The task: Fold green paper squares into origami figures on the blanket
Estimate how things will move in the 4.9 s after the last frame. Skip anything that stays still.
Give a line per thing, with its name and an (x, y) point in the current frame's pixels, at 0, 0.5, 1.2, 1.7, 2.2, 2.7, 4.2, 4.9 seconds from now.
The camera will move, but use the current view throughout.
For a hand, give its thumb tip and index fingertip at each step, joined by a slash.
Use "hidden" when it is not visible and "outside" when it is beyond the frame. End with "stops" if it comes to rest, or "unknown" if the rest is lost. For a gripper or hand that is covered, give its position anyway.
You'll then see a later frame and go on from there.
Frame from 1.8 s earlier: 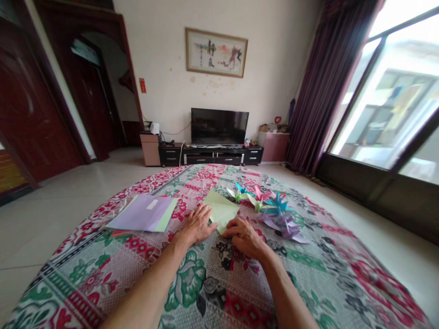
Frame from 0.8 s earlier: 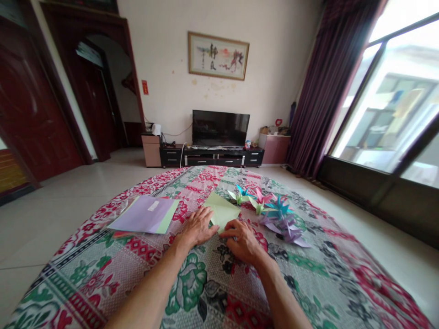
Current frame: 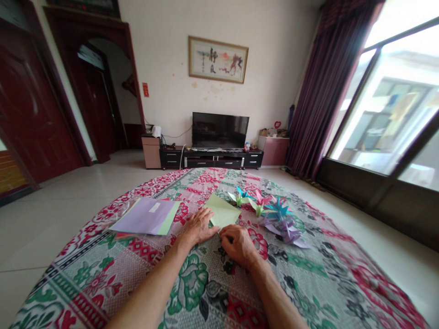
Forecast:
light green origami paper: (223, 212) (222, 211) (221, 211) (222, 211) (221, 210) (220, 211) (216, 217) (215, 216)
left hand: (217, 227)/(214, 214) (218, 227)/(215, 214) (214, 221)/(215, 214) (208, 213)/(210, 212) (203, 207)/(207, 208) (198, 201)/(202, 199) (205, 220)/(211, 216) (204, 219)/(211, 217)
right hand: (226, 238)/(222, 247) (221, 235)/(217, 238) (221, 233)/(216, 240) (222, 234)/(216, 240) (223, 234)/(217, 240) (223, 233)/(217, 241) (238, 231)/(224, 224) (234, 227)/(227, 228)

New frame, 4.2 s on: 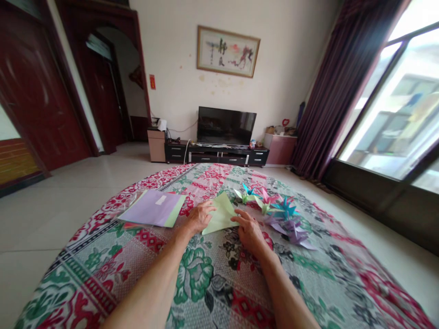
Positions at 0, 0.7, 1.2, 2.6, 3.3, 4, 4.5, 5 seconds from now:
left hand: (210, 215)/(216, 211) (209, 214)/(216, 212) (208, 216)/(215, 212) (210, 216)/(215, 213) (212, 215)/(217, 216) (210, 215)/(218, 218) (210, 217)/(220, 219) (221, 212)/(221, 220)
right hand: (243, 228)/(230, 221) (239, 224)/(233, 224) (223, 229)/(211, 226) (236, 222)/(230, 218) (245, 229)/(229, 219) (236, 217)/(233, 221) (231, 212)/(229, 212) (231, 211)/(229, 210)

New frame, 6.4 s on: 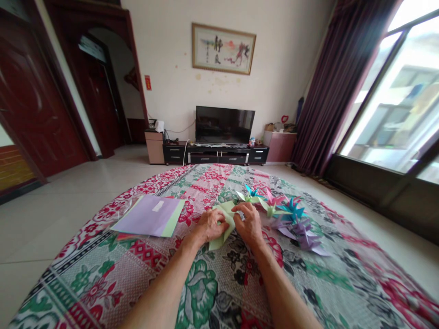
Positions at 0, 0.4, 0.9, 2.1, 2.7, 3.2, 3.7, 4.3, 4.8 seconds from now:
left hand: (227, 224)/(228, 226) (216, 220)/(225, 222) (217, 223)/(227, 218) (217, 222)/(227, 219) (218, 223)/(229, 219) (217, 223)/(228, 220) (219, 223)/(227, 220) stops
right hand: (237, 214)/(231, 211) (231, 223)/(228, 223) (229, 224)/(229, 221) (229, 223)/(227, 218) (229, 222)/(227, 219) (227, 222)/(229, 220) (224, 234)/(223, 234) (221, 250)/(211, 247) (218, 253)/(213, 253)

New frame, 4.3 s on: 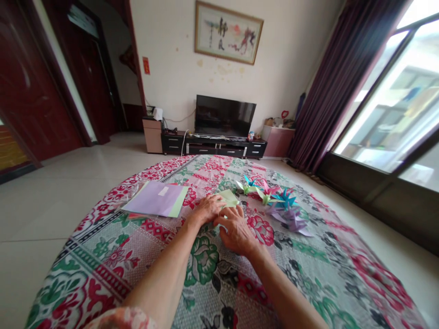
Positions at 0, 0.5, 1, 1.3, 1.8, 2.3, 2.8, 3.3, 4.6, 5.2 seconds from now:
right hand: (222, 229)/(213, 226) (219, 231)/(215, 231) (226, 227)/(216, 224) (226, 224)/(222, 221) (227, 223)/(221, 219) (233, 215)/(227, 208) (232, 214)/(229, 209) (230, 211)/(226, 211) (225, 213)/(226, 210) (223, 213)/(226, 211)

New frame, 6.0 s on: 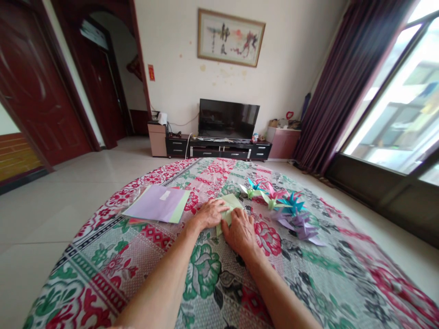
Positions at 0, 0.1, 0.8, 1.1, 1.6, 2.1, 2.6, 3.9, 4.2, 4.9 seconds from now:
left hand: (218, 213)/(229, 210) (219, 214)/(229, 211) (227, 214)/(230, 212) (227, 214)/(230, 212) (227, 213)/(229, 212) (226, 208)/(226, 210) stops
right hand: (225, 220)/(229, 216) (224, 220)/(229, 216) (232, 225)/(227, 220) (227, 232)/(222, 231) (232, 233)/(226, 222) (239, 234)/(227, 225) (236, 234)/(223, 227) (235, 239)/(220, 229) (233, 239)/(219, 231) (234, 237)/(220, 234)

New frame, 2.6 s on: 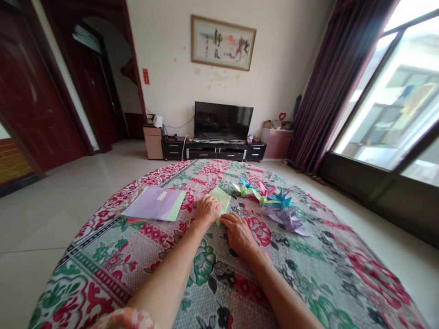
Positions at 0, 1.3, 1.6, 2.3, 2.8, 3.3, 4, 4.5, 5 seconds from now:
right hand: (229, 228)/(217, 223) (228, 232)/(214, 225) (227, 233)/(213, 227) (227, 231)/(215, 229) (227, 226)/(216, 221) (226, 207)/(222, 208) (228, 200)/(229, 201) (232, 196)/(229, 197) (223, 213)/(223, 212)

